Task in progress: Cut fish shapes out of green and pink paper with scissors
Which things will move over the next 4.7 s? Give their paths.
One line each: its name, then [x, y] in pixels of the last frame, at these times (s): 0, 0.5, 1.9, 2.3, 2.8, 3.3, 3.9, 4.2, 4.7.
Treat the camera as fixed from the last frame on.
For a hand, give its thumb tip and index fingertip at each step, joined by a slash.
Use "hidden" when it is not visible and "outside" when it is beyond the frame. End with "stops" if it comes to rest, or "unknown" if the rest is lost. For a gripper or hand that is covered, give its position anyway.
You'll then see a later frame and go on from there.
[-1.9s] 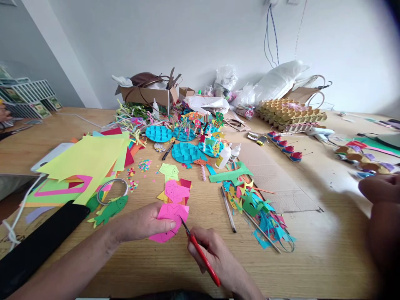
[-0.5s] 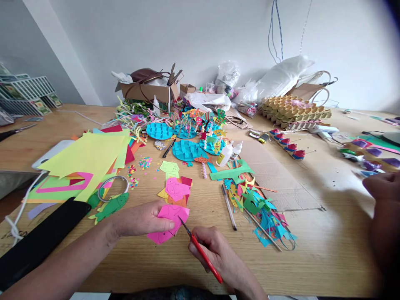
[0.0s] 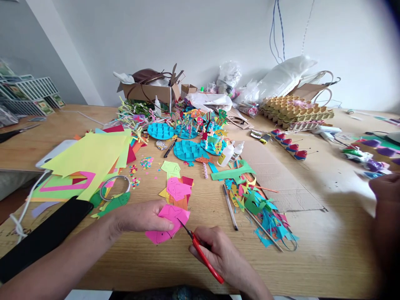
red-handled scissors: [199, 247] [199, 244] [200, 244] [200, 242] [200, 243] [205, 247] [210, 256] stops
pink paper fish: [168, 224] [169, 221] [171, 220] [171, 219] [180, 213] [189, 216] [197, 220] [192, 220] [196, 221]
left hand: [172, 228]/[165, 235] [178, 220]/[184, 224] [181, 219]/[193, 221] [181, 216]/[192, 218] [188, 204]/[191, 203] [195, 206]/[196, 208] [198, 212]/[193, 221] [195, 209]/[194, 200] [197, 209]/[192, 218]
right hand: [188, 245]/[205, 256] [191, 242]/[207, 254] [190, 243]/[206, 255] [190, 242]/[206, 252] [193, 231]/[192, 250] [196, 229]/[187, 245] [199, 225]/[187, 247] [197, 227]/[187, 249] [195, 224]/[193, 253]

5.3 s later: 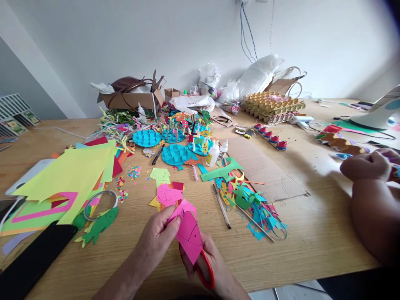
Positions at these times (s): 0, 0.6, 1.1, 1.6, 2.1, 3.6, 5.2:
pink paper fish: [188, 231] [188, 233] [190, 232] [191, 234] [192, 234] [192, 234] [189, 240]
right hand: [183, 237]/[184, 263] [187, 238]/[189, 266] [190, 237]/[186, 266] [192, 238]/[191, 266] [196, 242]/[187, 266] [195, 246]/[183, 264] [191, 244]/[178, 265]

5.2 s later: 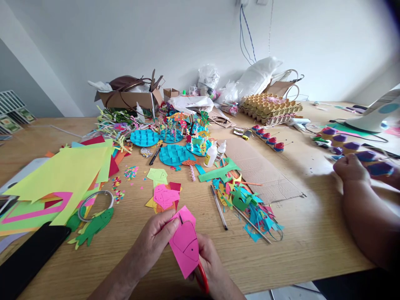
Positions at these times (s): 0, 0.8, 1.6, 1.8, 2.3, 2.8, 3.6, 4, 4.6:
red-handled scissors: [202, 273] [199, 268] [199, 261] [202, 261] [212, 257] [214, 232] [192, 213] [195, 200] [188, 202]
pink paper fish: [185, 242] hidden [178, 253] [182, 254] [190, 245] [168, 245] [165, 222] [164, 197] [153, 200]
right hand: [186, 245]/[173, 267] [182, 246]/[177, 268] [185, 248]/[179, 268] [192, 248]/[184, 268] [203, 239]/[195, 262] [197, 233]/[203, 233] [182, 217]/[185, 216] [177, 201]/[185, 201] [171, 204]/[179, 203]

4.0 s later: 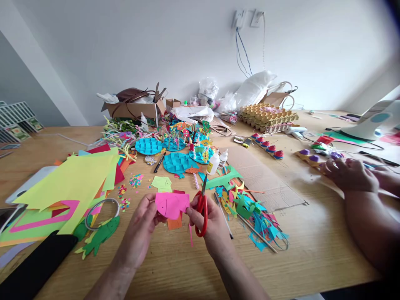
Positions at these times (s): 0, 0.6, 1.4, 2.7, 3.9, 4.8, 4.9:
red-handled scissors: [202, 208] [196, 210] [196, 211] [180, 250] [184, 248] [186, 251] [187, 251]
pink paper fish: [172, 205] [162, 207] [166, 206] [148, 208] [154, 209] [157, 210] [157, 210]
left hand: [160, 202]/[165, 198] [171, 212]/[170, 213] [158, 207]/[165, 221] [163, 208]/[165, 218] [168, 211]/[171, 216] [172, 214]/[174, 221] [172, 215]/[175, 221]
right hand: [185, 208]/[192, 209] [180, 211]/[187, 210] [179, 211]/[185, 211] [169, 241]/[175, 259] [174, 238]/[179, 258] [174, 245]/[187, 262] [175, 246]/[187, 262]

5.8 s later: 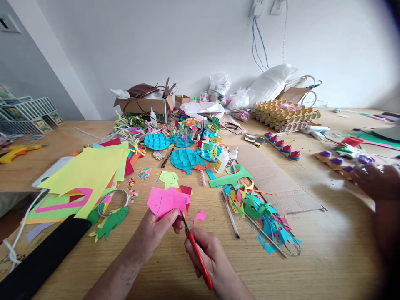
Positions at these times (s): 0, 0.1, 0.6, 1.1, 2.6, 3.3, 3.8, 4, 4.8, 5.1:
red-handled scissors: [193, 245] [193, 245] [193, 245] [194, 245] [204, 245] [202, 248] stops
pink paper fish: [167, 202] [167, 202] [168, 201] [169, 202] [177, 215] [177, 231] [176, 232] [177, 232] [180, 233] [181, 234]
left hand: [179, 210]/[182, 217] [179, 210]/[182, 216] [178, 208]/[182, 216] [179, 211]/[183, 219] [175, 212]/[172, 208] [189, 212]/[182, 222] stops
right hand: [183, 239]/[194, 258] [183, 238]/[194, 258] [184, 238]/[196, 256] [185, 240]/[197, 258] [192, 236]/[198, 253] [194, 238]/[197, 258] stops

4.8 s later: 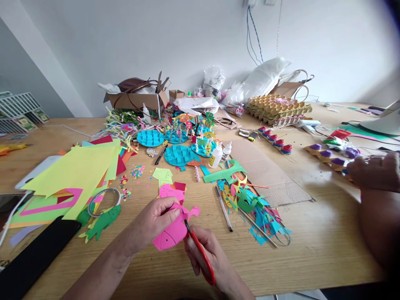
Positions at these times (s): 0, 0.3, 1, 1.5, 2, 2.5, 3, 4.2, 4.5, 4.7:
red-handled scissors: [196, 246] [196, 245] [196, 246] [196, 247] [195, 246] [196, 246] [197, 247] [208, 244] [200, 234] [194, 238]
pink paper fish: [171, 230] [172, 231] [174, 235] [174, 235] [174, 237] [173, 238] [173, 240] [179, 217] [176, 201] [169, 203]
left hand: [183, 209]/[173, 221] [183, 209]/[174, 221] [184, 212]/[175, 224] [184, 212]/[174, 224] [184, 215]/[174, 225] [185, 215]/[174, 226] [186, 217]/[176, 227] [183, 201]/[186, 203] [183, 209]/[186, 213] [185, 203]/[181, 204]
right hand: [186, 235]/[192, 257] [185, 235]/[192, 256] [184, 237]/[191, 256] [184, 236]/[193, 256] [183, 237]/[192, 256] [184, 237]/[192, 257] [184, 241]/[190, 257] [197, 231]/[203, 251] [193, 223]/[190, 239] [188, 224]/[186, 243]

